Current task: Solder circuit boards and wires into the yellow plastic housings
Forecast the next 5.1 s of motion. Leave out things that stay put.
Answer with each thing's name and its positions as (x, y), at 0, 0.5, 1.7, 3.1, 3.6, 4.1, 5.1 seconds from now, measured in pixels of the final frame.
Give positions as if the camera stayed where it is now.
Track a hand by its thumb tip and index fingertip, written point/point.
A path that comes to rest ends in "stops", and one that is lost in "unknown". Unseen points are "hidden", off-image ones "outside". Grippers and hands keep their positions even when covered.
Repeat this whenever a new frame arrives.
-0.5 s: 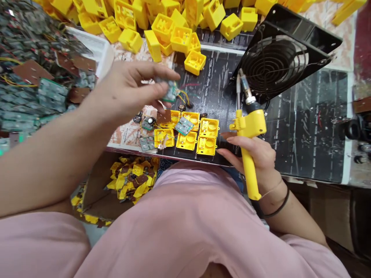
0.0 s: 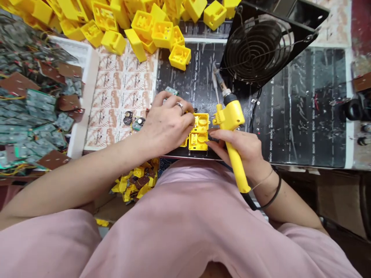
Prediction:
yellow soldering gun: (230, 117) (223, 120) (235, 123) hidden (223, 153) (221, 151) (223, 147)
yellow plastic housing: (198, 141) (199, 141) (184, 138) stops
left hand: (192, 122)/(190, 126) (189, 121)/(188, 126) (163, 93)/(163, 97) (171, 126)/(170, 135) (175, 126)/(173, 132) stops
right hand: (208, 141)/(207, 136) (205, 143)/(204, 138) (210, 150)/(213, 142) unknown

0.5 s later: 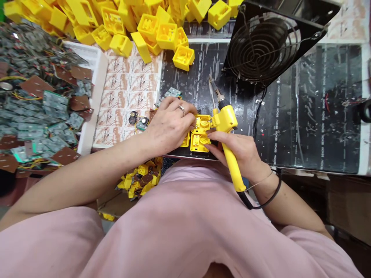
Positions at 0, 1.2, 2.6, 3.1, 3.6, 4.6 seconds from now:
yellow soldering gun: (224, 120) (236, 124) hidden (223, 154) (221, 152) (223, 148)
yellow plastic housing: (200, 142) (184, 138) stops
left hand: (191, 122)/(190, 127) (166, 94)/(166, 98) (173, 126)/(173, 135) (177, 126)/(175, 132) stops
right hand: (206, 144)/(205, 138) (210, 151)/(214, 143) unknown

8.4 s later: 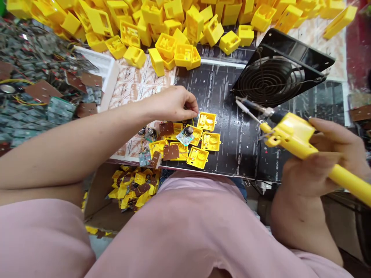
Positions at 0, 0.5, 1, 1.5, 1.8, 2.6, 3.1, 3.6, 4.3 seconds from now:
yellow soldering gun: (291, 134) (239, 137) (238, 135) (246, 133) (245, 132) (234, 134) (247, 135) (247, 136) (256, 133)
left hand: (192, 114)/(190, 116) (194, 114)/(195, 116) stops
right hand: (320, 157)/(314, 118) (236, 148)/(248, 145) (233, 144)/(246, 150) (242, 144)/(260, 126) (241, 144)/(262, 121) (234, 144)/(240, 133) (244, 144)/(254, 132) (245, 145)/(253, 133) (252, 144)/(274, 125)

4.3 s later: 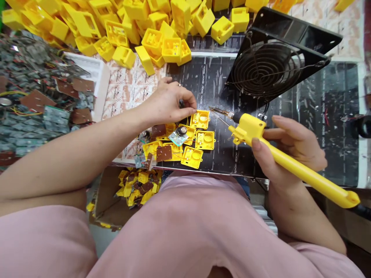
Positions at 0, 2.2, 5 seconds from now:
yellow soldering gun: (249, 130) hidden (294, 132)
left hand: (191, 110)/(190, 112) (193, 117)/(189, 120) unknown

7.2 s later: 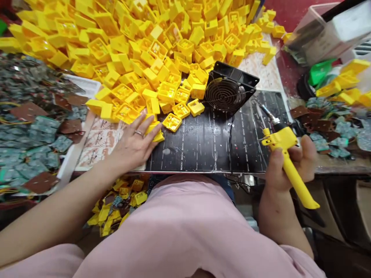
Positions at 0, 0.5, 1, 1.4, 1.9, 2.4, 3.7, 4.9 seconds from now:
yellow soldering gun: (281, 141) (217, 113) (194, 117) (209, 129) (218, 129) (207, 128) (203, 124) (198, 132)
yellow plastic housing: (172, 122) (172, 122) (185, 135) (194, 149) (199, 149) (193, 149) (195, 152) (195, 152)
yellow plastic housing: (158, 137) (171, 147) (171, 146) (181, 151) (181, 144) (174, 153) stops
yellow plastic housing: (153, 127) (165, 137) (150, 141) (144, 140) (144, 140) (148, 147) (164, 154) (164, 154)
green circuit board with buzzer: hidden hidden hidden hidden hidden hidden (7, 58) (106, 158)
left hand: (159, 140)/(166, 125) (167, 143)/(167, 129) (152, 141)/(155, 130) (181, 137)/(190, 127) (185, 147)/(182, 133) (148, 149)/(159, 136) (17, 53)/(15, 48) unknown
right hand: (274, 152)/(305, 139) (191, 140)/(194, 132) (190, 142)/(183, 138) (190, 156)/(195, 141) (197, 158)/(199, 144) (197, 158)/(192, 145) (188, 149)/(187, 139) (185, 151)/(183, 151)

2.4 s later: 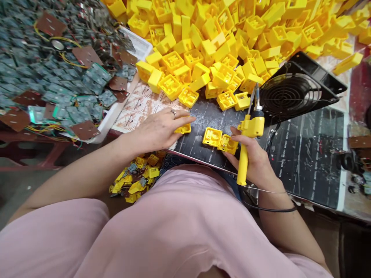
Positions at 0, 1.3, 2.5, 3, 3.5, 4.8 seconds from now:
yellow soldering gun: (252, 127) (253, 121) (248, 128) (251, 131) (250, 128) (218, 106)
yellow plastic housing: (183, 127) (196, 139) stops
green circuit board with buzzer: hidden outside (143, 125) (143, 125) (143, 125) hidden
left hand: (179, 130)/(192, 119) outside unknown
right hand: (225, 154)/(229, 140) (222, 143)/(227, 132) (222, 144)/(224, 143) (223, 145)/(225, 146) (219, 144)/(225, 144) (193, 128)/(193, 120)

